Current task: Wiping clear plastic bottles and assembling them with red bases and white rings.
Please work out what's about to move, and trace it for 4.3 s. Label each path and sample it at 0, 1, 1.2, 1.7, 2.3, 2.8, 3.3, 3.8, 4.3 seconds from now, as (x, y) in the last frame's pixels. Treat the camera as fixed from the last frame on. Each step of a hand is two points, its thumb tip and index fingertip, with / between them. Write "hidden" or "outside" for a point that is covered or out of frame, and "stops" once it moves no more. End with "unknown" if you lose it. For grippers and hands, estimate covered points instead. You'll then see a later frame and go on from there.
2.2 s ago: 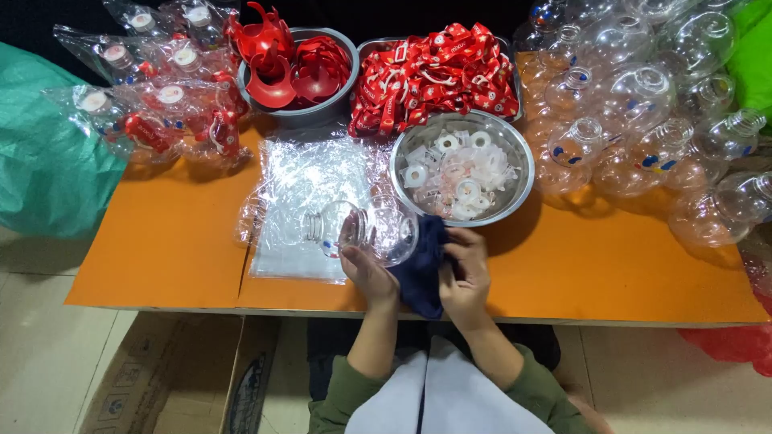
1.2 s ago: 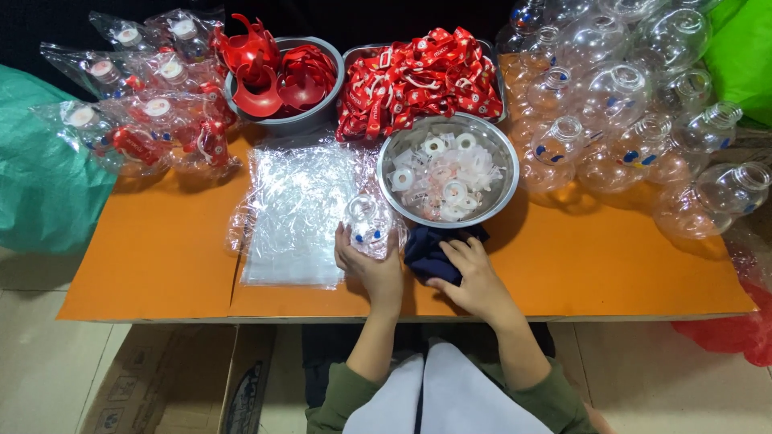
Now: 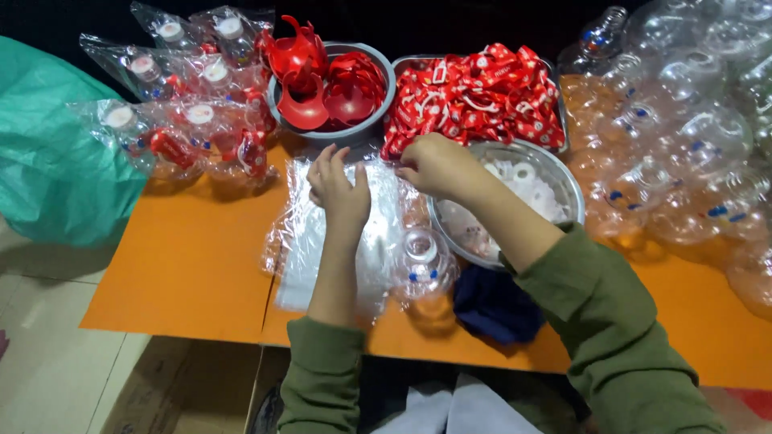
red pronged plastic base: hidden (349, 91) (346, 93) (356, 107) (343, 126) (439, 202) (548, 395) (479, 359) (484, 379)
left hand: (362, 167)/(349, 153) (364, 134)/(345, 107) (361, 132)/(346, 107) (360, 125)/(355, 128) (309, 119)/(328, 126) (394, 219)/(414, 208) (463, 385)/(551, 332) (443, 334)/(473, 309) (439, 357)/(475, 331)
right hand: (401, 177)/(405, 171) (364, 103)/(362, 98) (364, 105)/(363, 97) (366, 98)/(367, 101) (364, 113)/(358, 103) (474, 190)/(472, 193) (632, 408)/(588, 384) (567, 333)/(560, 313) (503, 338)/(503, 323)

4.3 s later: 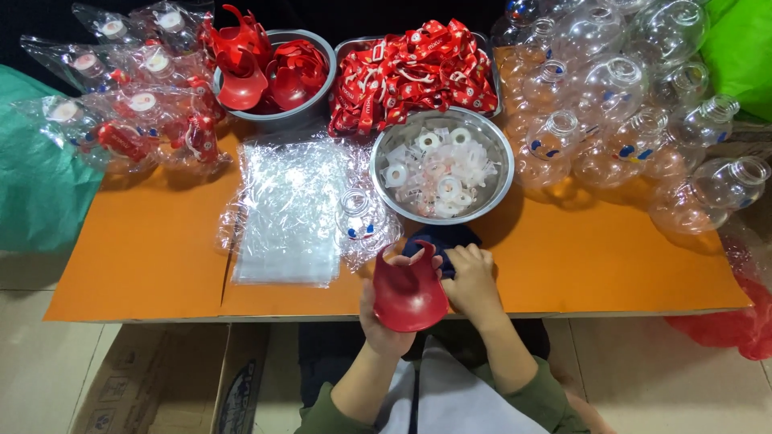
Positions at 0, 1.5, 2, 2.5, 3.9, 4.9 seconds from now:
dark blue cloth: (444, 247) (431, 250) (433, 238) (430, 257) (440, 245) (438, 231)
red pronged plastic base: (409, 293) (418, 261) (418, 259) (423, 253) (415, 237) (416, 240)
left hand: (370, 279)/(400, 255) (410, 268)/(410, 233) (415, 264)/(396, 230) (413, 258)/(405, 224) (406, 241)/(399, 204) (407, 248)/(404, 208)
right hand: (440, 274)/(440, 261) (435, 257)/(426, 265) (438, 238)/(430, 242) (425, 259)/(420, 276) (418, 271)/(420, 269) (408, 270)/(409, 270)

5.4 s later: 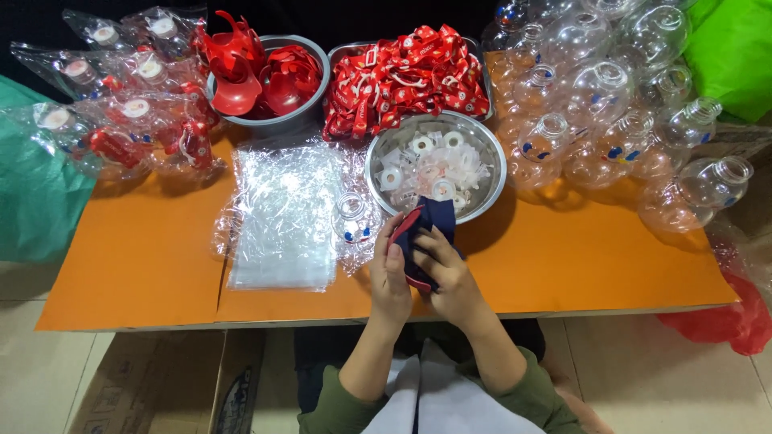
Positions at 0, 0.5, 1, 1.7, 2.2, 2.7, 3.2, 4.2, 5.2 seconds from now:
dark blue cloth: (429, 235) (450, 283) (467, 264) (426, 258) (433, 253) (445, 254) (452, 247) (420, 253) (411, 265)
red pronged plastic base: (410, 245) (442, 236) (400, 231) (406, 228) (400, 235) (402, 260) (422, 268) (405, 227) (400, 232)
left hand: (389, 247)/(400, 215) (408, 243)/(439, 225) (397, 255)/(420, 255) (397, 262)/(431, 278) (370, 255)/(413, 247) (371, 258)/(399, 267) (417, 281)/(427, 285) (357, 275)/(426, 221) (372, 262)/(416, 248)
right hand: (410, 271)/(407, 255) (437, 267)/(454, 258) (471, 248)/(500, 238) (415, 258)/(422, 219) (430, 256)/(436, 204) (430, 244)/(434, 232) (433, 211)/(439, 234) (416, 245)/(412, 236) (408, 259)/(398, 243)

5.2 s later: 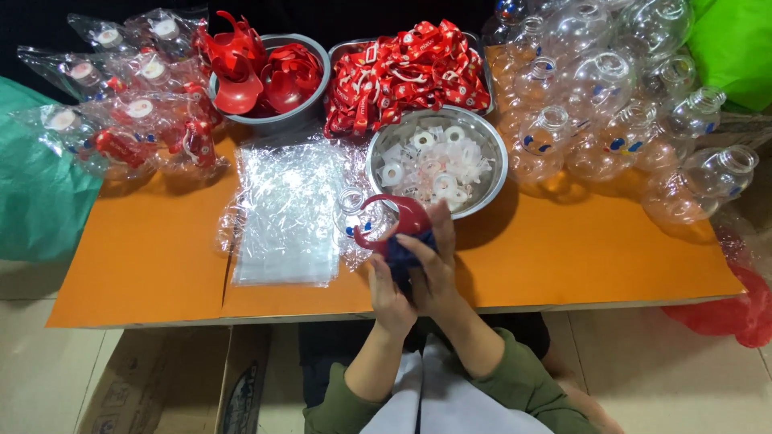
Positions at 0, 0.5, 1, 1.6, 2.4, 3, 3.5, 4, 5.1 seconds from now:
dark blue cloth: (408, 257) (437, 252) (440, 241) (435, 249) stops
red pronged plastic base: (399, 225) (382, 249) (351, 263) (445, 264) (444, 268) (427, 271) (410, 277) (375, 271) (370, 251)
left hand: (372, 256)/(416, 242) (346, 265)/(374, 257) (314, 280)/(347, 290) (411, 266)/(415, 263) (359, 215)/(367, 180) (338, 196)/(337, 179) (304, 240)/(304, 228) (356, 257)/(365, 267) (351, 234)/(355, 246)
right hand: (408, 253)/(397, 237) (442, 252)/(440, 250) (440, 253)/(438, 233) (471, 239)/(467, 227) (464, 237)/(460, 228) (444, 240)/(440, 232) (422, 247)/(417, 240) (378, 238)/(384, 235) (381, 216)/(386, 218)

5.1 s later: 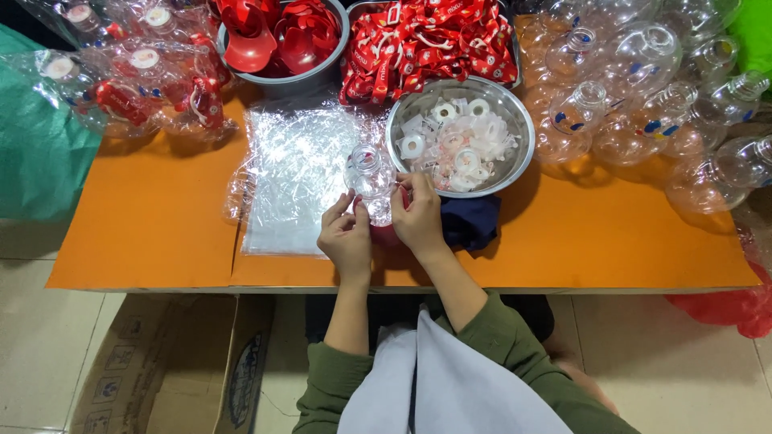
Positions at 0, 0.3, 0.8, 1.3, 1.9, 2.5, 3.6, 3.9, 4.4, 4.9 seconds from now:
red pronged plastic base: (382, 224) (380, 221) (374, 217) (373, 218) (370, 219) (370, 222) (367, 210) stops
left hand: (363, 206)/(367, 218) (360, 201)/(365, 215) (351, 193)/(360, 211) (351, 201)/(358, 215) (343, 194)/(351, 213) (343, 198)/(348, 220) (341, 199)/(339, 185) (336, 208)/(326, 190) (460, 201)/(469, 189) (480, 176)/(467, 141)
right hand: (395, 188)/(401, 190) (395, 181)/(396, 172) (393, 178)/(391, 177) (392, 179)/(396, 183) (390, 178)/(395, 183) (388, 181)/(393, 184) (379, 211)/(388, 179) (395, 213)/(401, 181) (494, 169)/(489, 155) (478, 157)/(483, 124)

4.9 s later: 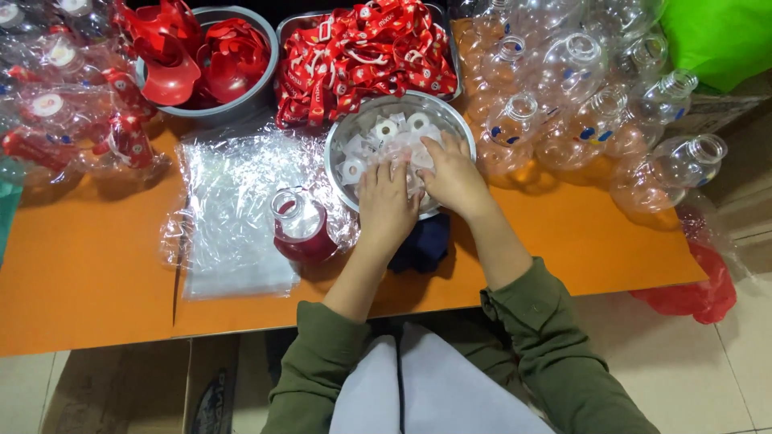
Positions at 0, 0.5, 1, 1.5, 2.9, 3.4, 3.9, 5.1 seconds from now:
white plastic ring cap: hidden (403, 161) (395, 170) (402, 176) (370, 174) (366, 173) (365, 173) (359, 190)
left hand: (422, 195)/(405, 161) (411, 184)/(396, 158) (407, 186)/(381, 155) (420, 189)/(393, 169) (390, 188)/(371, 167) (382, 191)/(376, 169) (376, 191)/(372, 166) (372, 182)/(372, 183)
right hand: (421, 175)/(423, 140) (419, 164)/(418, 134) (419, 165)/(420, 134) (415, 164)/(423, 159) (425, 148)/(417, 130) (432, 154)/(423, 135) (408, 176)/(395, 158) (419, 235)/(433, 242)

